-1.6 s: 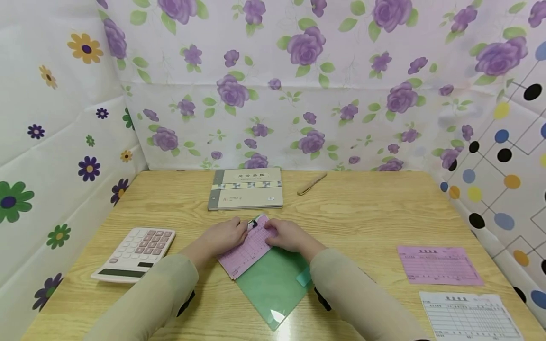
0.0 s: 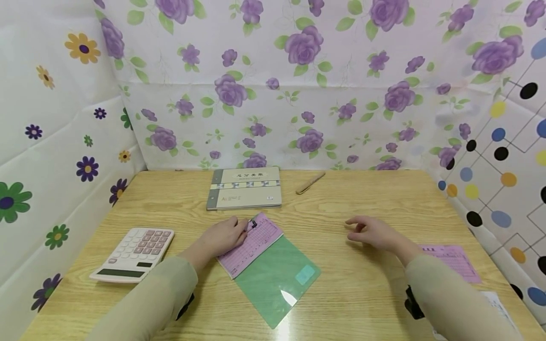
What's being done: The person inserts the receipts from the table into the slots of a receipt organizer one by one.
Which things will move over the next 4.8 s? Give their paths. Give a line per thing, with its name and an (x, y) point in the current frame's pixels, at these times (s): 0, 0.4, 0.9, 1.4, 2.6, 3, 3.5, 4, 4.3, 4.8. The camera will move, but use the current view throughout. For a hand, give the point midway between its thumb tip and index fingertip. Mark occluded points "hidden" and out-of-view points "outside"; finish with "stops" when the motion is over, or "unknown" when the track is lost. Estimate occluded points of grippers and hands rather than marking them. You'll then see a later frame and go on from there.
pink receipt: (450, 262) (450, 262) (450, 262) (435, 263) (420, 248) (421, 246) (416, 246) (413, 241) (402, 233) (364, 223)
right hand: (342, 227) (370, 230) (399, 238) (425, 250) (431, 247) (431, 248) (431, 246) (429, 236) (419, 228) (382, 214)

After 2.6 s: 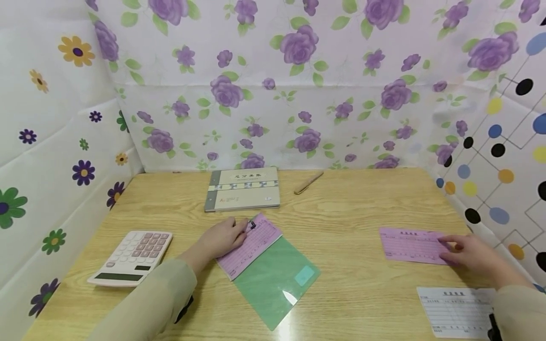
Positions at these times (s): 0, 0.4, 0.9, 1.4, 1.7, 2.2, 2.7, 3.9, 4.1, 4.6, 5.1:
pink receipt: (417, 246) (419, 244) (414, 245) (411, 240) (400, 232) (362, 222) (320, 221) (255, 257) (251, 256) (248, 253) (245, 249)
right hand: (430, 245) (430, 246) (429, 244) (427, 234) (417, 226) (380, 213) (337, 208) (273, 233) (267, 233) (260, 234) (256, 230)

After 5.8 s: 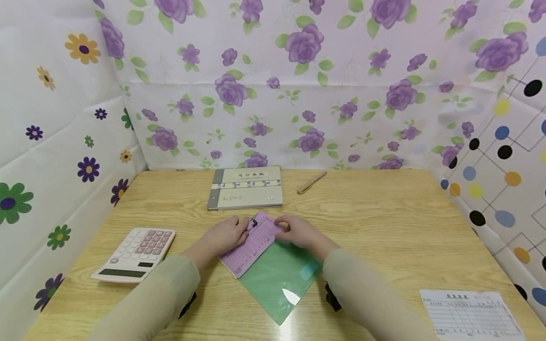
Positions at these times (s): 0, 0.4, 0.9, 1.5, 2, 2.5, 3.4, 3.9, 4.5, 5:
white receipt: (470, 315) (470, 315) (470, 315) (470, 315) (470, 315) (468, 321) (434, 290) (435, 290) (431, 281) (425, 282)
right hand: (271, 227) (290, 229) (305, 236) (346, 246) (390, 260) (400, 266) (403, 254) (442, 274) (439, 269) (434, 263)

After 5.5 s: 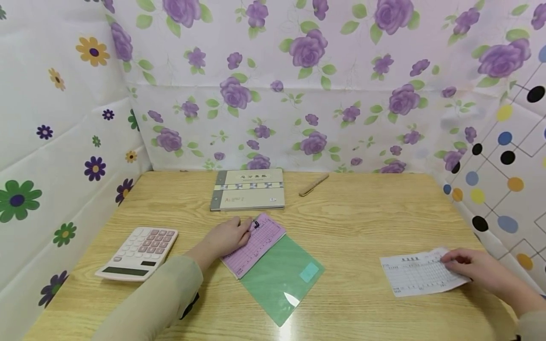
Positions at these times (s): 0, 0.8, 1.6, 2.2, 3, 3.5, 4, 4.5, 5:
white receipt: (423, 273) (382, 233) (309, 230) (274, 247) (255, 252) (250, 253) (248, 247) (248, 247) (254, 245)
right hand: (433, 259) (396, 219) (322, 213) (287, 226) (273, 226) (265, 232) (262, 226) (263, 226) (275, 236)

